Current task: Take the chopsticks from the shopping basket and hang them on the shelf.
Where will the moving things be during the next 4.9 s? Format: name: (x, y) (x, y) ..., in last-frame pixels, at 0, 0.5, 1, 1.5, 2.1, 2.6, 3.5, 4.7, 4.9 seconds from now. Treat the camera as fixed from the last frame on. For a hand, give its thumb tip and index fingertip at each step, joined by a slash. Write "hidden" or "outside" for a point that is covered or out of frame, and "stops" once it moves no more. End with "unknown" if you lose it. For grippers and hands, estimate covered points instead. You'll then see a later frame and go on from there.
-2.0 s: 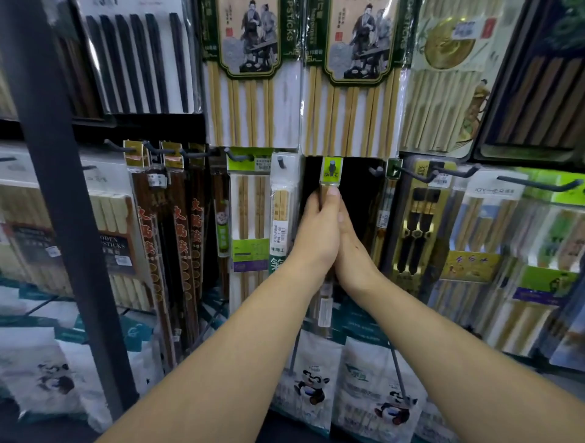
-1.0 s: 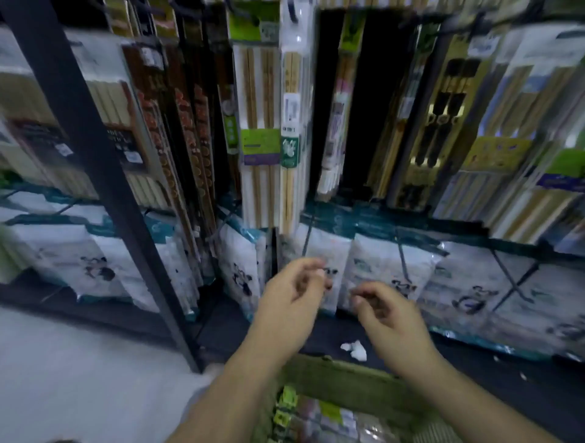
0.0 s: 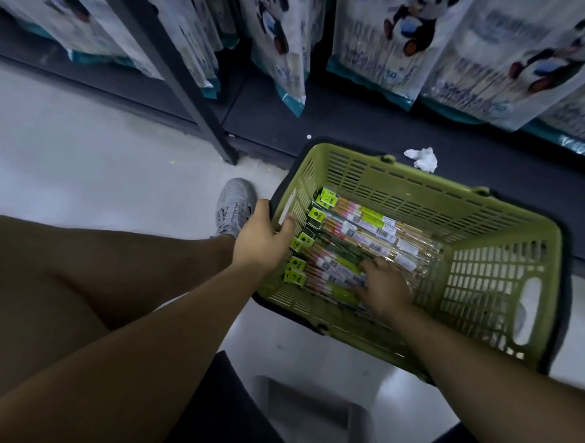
bunch of chopstick packs with lime-green tags: (338, 270) (341, 270) (347, 265) (343, 272) (344, 273) (350, 276) (305, 218) (276, 214) (276, 215)
left hand: (292, 212)/(276, 221) (291, 213)/(276, 219) (290, 213)/(276, 219) (291, 213)/(277, 216) (291, 213)/(276, 216) (291, 213)/(277, 216) (321, 199)/(321, 200) (301, 206)/(292, 196) (301, 206)/(292, 197)
right hand: (350, 285)/(359, 265) (352, 290)/(354, 271) (360, 277)/(365, 264) (369, 279)/(364, 260) (350, 284)/(357, 279) (345, 292)/(349, 286) (307, 241)/(310, 232) (347, 307)/(353, 297) (349, 308)/(347, 296)

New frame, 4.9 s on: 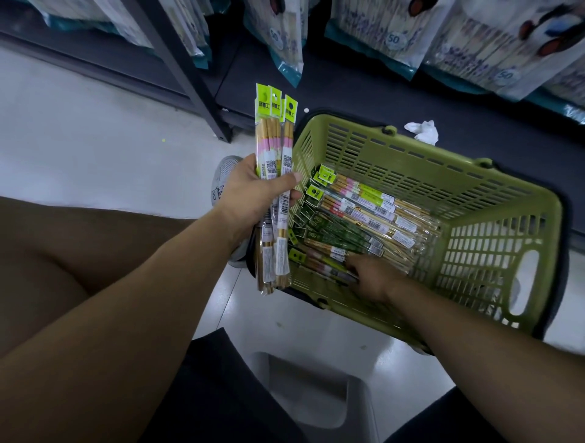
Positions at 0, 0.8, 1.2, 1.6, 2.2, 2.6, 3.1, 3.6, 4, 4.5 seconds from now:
bunch of chopstick packs with lime-green tags: (274, 189) (275, 189) (275, 189) (274, 191) (320, 198) (304, 205) (290, 186) (278, 181) stops
left hand: (300, 179)/(290, 170) (300, 179)/(289, 169) (300, 178)/(289, 169) (298, 178)/(290, 171) (332, 180)/(330, 166) (321, 174)/(318, 172) (315, 174)/(305, 157) (303, 170)/(296, 153) stops
right hand: (348, 284)/(345, 273) (345, 285)/(347, 266) (351, 291)/(353, 274) (362, 264)/(365, 260) (329, 194)/(328, 179) (310, 196)/(308, 173) (327, 184)/(328, 180) (362, 224)/(373, 201) (364, 221)/(373, 202) (365, 224)/(371, 209)

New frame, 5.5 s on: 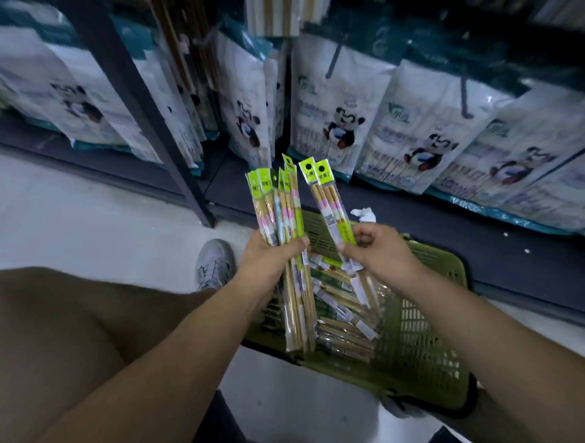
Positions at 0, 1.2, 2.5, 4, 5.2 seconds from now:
bunch of chopstick packs with lime-green tags: (287, 256) outside outside outside outside
chopstick pack with lime-green tag and label: (346, 236) outside outside hidden hidden
chopstick pack with lime-green tag: (336, 233) outside outside outside outside
left hand: (306, 239)/(297, 225) outside outside outside outside
right hand: (337, 247)/(339, 245) outside unknown

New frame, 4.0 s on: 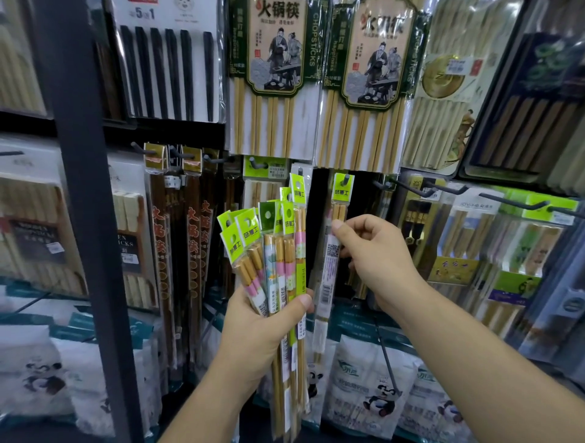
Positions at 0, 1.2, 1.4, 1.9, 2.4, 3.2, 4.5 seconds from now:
chopstick pack with lime-green tag: (329, 269) (338, 255) hidden hidden hidden hidden hidden
chopstick pack with lime-green tag and label: (301, 288) (321, 285) (328, 283) (334, 282) (337, 286) (327, 265) hidden
chopstick pack with lime-green tag and label: hidden (295, 315) (293, 315) (294, 316) (294, 318) (303, 320) (335, 287)
right hand: (335, 219)/(336, 233) (321, 228)/(331, 232) (330, 225)/(338, 231) (340, 219)/(344, 232) (342, 217)/(339, 223) (302, 252)/(307, 253) (352, 194)/(337, 210)

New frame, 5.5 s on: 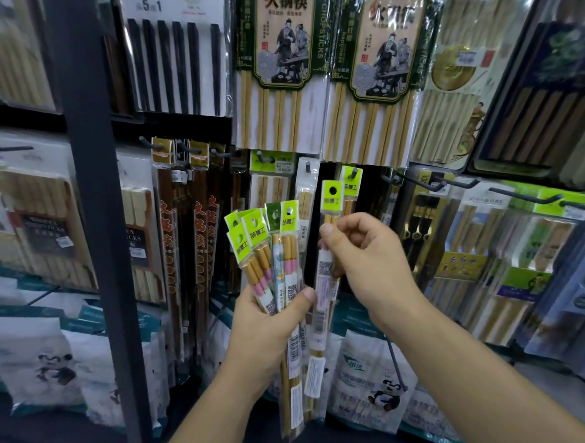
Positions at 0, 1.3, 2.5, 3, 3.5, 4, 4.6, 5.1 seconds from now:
chopstick pack with lime-green tag: (322, 297) (337, 254) hidden hidden hidden hidden hidden hidden
chopstick pack with lime-green tag: hidden (315, 323) (346, 287) (341, 254) (338, 251) hidden hidden hidden
chopstick pack with lime-green tag: hidden hidden (294, 318) (293, 319) (312, 302) (347, 285) (343, 283) (340, 265)
left hand: (312, 289)/(297, 271) (318, 295)/(304, 270) (309, 287)/(296, 290) (301, 284)/(298, 289) (300, 282)/(291, 265) (297, 288)/(290, 279) (299, 287)/(290, 277) (302, 289)/(292, 279)
right hand: (323, 226)/(325, 232) (299, 248)/(300, 247) (356, 190)/(351, 223) (347, 215)/(360, 234) (318, 235)/(324, 242) (354, 192)/(350, 219) (354, 191)/(348, 217) (354, 194)/(351, 228)

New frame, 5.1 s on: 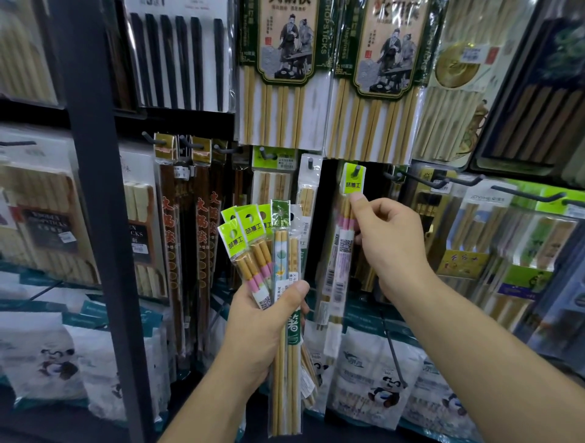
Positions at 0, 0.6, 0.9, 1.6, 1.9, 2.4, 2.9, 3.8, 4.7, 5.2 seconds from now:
bunch of chopstick packs with lime-green tags: (277, 309) (273, 308) (258, 304) (225, 305) (232, 315) (273, 315) (304, 318) (323, 317) (322, 319) (325, 322)
chopstick pack with lime-green tag: (342, 262) (338, 249) stops
white chopstick pack with green label: (294, 315) (301, 323) (303, 272) (292, 263) (299, 248) (305, 232) stops
chopstick pack with dark green tag: (281, 312) (282, 312) (269, 308) (233, 312) (241, 317) (286, 317) (377, 280) (388, 273) (379, 281) (368, 243)
left hand: (305, 285)/(293, 275) (309, 280)/(297, 259) (288, 276)/(280, 264) (256, 279)/(253, 280) (259, 288)/(258, 281) (297, 276)/(302, 286) (309, 269)/(322, 285) (323, 268)/(342, 287) (319, 269)/(339, 286) (339, 276)/(341, 291)
right hand: (356, 191)/(353, 225) (294, 239)/(292, 250) (315, 186)/(311, 206) (310, 185)/(306, 208) (310, 201)/(317, 218) (299, 230)/(300, 239) (404, 188)/(396, 201) (416, 180)/(407, 202) (398, 181)/(397, 213) (372, 219)/(375, 241)

